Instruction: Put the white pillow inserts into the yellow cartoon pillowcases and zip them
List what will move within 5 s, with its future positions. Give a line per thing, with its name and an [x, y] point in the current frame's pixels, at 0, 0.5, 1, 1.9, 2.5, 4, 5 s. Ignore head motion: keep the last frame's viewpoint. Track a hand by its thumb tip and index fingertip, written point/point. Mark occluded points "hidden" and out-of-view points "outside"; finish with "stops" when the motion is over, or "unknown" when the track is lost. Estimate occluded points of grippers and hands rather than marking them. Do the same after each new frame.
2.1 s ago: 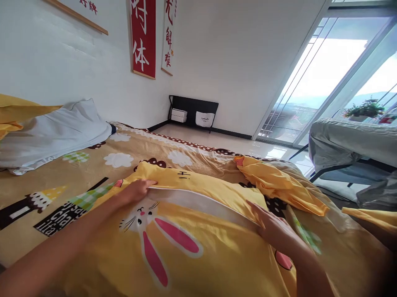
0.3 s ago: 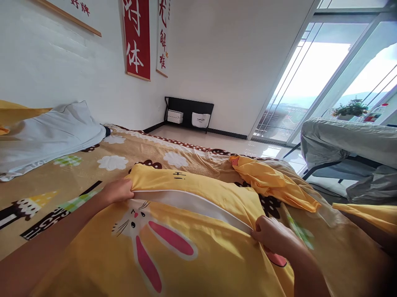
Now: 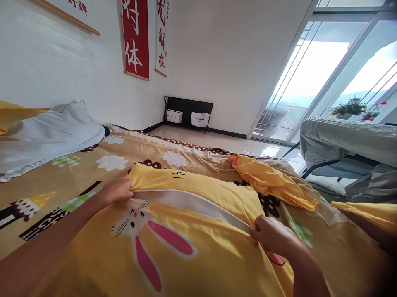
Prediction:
pillow in yellow rabbit pillowcase: [174, 239] [174, 239] [175, 239] [176, 228] stops
left hand: [128, 195]/[126, 196] [127, 192]/[125, 194] [231, 228]/[229, 229] [253, 237]/[252, 235] [255, 229]/[251, 231] [257, 233]/[250, 229] [255, 233]/[252, 234]
right hand: [257, 232]/[263, 238] [253, 230]/[263, 241] [261, 237]/[265, 245] [267, 240]/[274, 248] [264, 241]/[259, 236] [264, 240]/[260, 238] [265, 240]/[261, 238]

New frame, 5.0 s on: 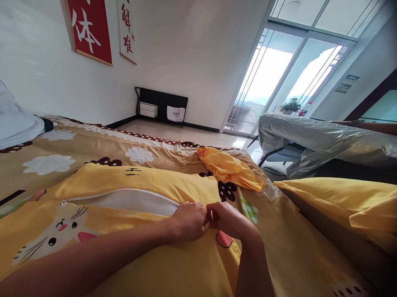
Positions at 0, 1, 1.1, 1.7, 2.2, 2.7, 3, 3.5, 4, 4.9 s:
pillow in yellow rabbit pillowcase: [119, 233] [113, 240] [115, 240] [115, 243] [118, 246] [117, 245] [117, 245] [116, 240] [117, 240] [114, 242]
left hand: [205, 222]/[204, 222] [167, 211]/[164, 216] [168, 212]/[165, 217] [147, 225]/[139, 235] [117, 230]/[117, 235] [84, 232]/[86, 234] [82, 231]/[90, 229] [69, 208]/[54, 216] [71, 219]/[78, 216] [65, 220]/[63, 229]
right hand: [215, 226]/[212, 225] [187, 223]/[181, 217] [182, 222]/[179, 219] [177, 218]/[175, 220] [180, 216]/[176, 218] [179, 215]/[177, 218] [166, 216]/[165, 216] [163, 218]/[168, 221] [160, 227]/[150, 224] [152, 235]/[136, 236]

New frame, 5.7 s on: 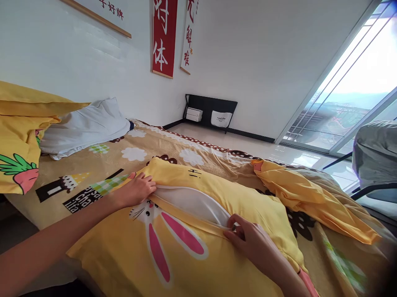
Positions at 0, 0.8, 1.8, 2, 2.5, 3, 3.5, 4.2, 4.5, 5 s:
left hand: [147, 191]/[148, 195] [144, 187]/[150, 189] [178, 207]/[192, 204] [202, 227]/[217, 220] [221, 225]/[216, 225] [232, 228]/[230, 229] [229, 226]/[226, 229] [237, 227]/[233, 225] [236, 225]/[232, 227] [237, 224]/[233, 229]
right hand: [226, 231]/[229, 234] [232, 224]/[233, 232] [241, 227]/[239, 230] [244, 229]/[240, 230] [241, 231]/[240, 235] [238, 228]/[238, 236] [239, 229]/[239, 238] [239, 223]/[238, 232] [242, 227]/[238, 230] [241, 230]/[241, 233]

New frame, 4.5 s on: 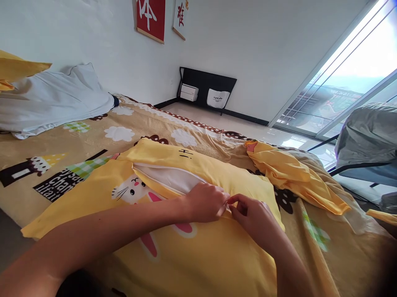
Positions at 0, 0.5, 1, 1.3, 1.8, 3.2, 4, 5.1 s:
pillow in yellow rabbit pillowcase: [176, 216] [176, 216] [176, 216] [176, 217] [176, 218] [174, 214] [171, 205] [171, 205]
left hand: [226, 205]/[221, 206] [226, 203]/[222, 208] [225, 203]/[220, 208] [221, 202]/[215, 208] [212, 197]/[204, 205] [170, 175]/[166, 183] [135, 162]/[133, 170] [129, 162]/[127, 163]

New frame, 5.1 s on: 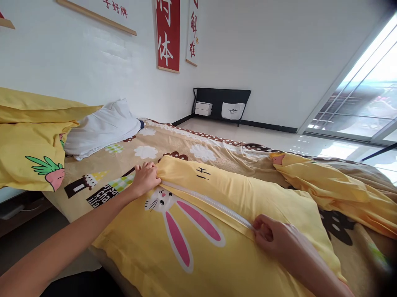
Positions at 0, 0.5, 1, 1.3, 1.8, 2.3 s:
left hand: [156, 178]/[155, 179] [174, 192]/[175, 187] [173, 182]/[171, 184] [167, 182]/[169, 174] [144, 181]/[146, 176] [206, 152]/[211, 143]
right hand: [258, 234]/[257, 235] [253, 221]/[259, 233] [248, 210]/[256, 225] [252, 207]/[258, 219] [323, 272]/[319, 264] [242, 167]/[243, 164]

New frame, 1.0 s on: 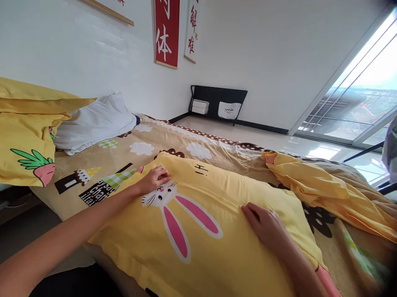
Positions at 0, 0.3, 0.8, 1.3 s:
left hand: [170, 179]/[167, 180] [163, 179]/[165, 171] [139, 178]/[141, 173] [203, 150]/[208, 141]
right hand: [241, 206]/[248, 220] [245, 203]/[250, 214] [306, 261]/[302, 254] [237, 165]/[238, 162]

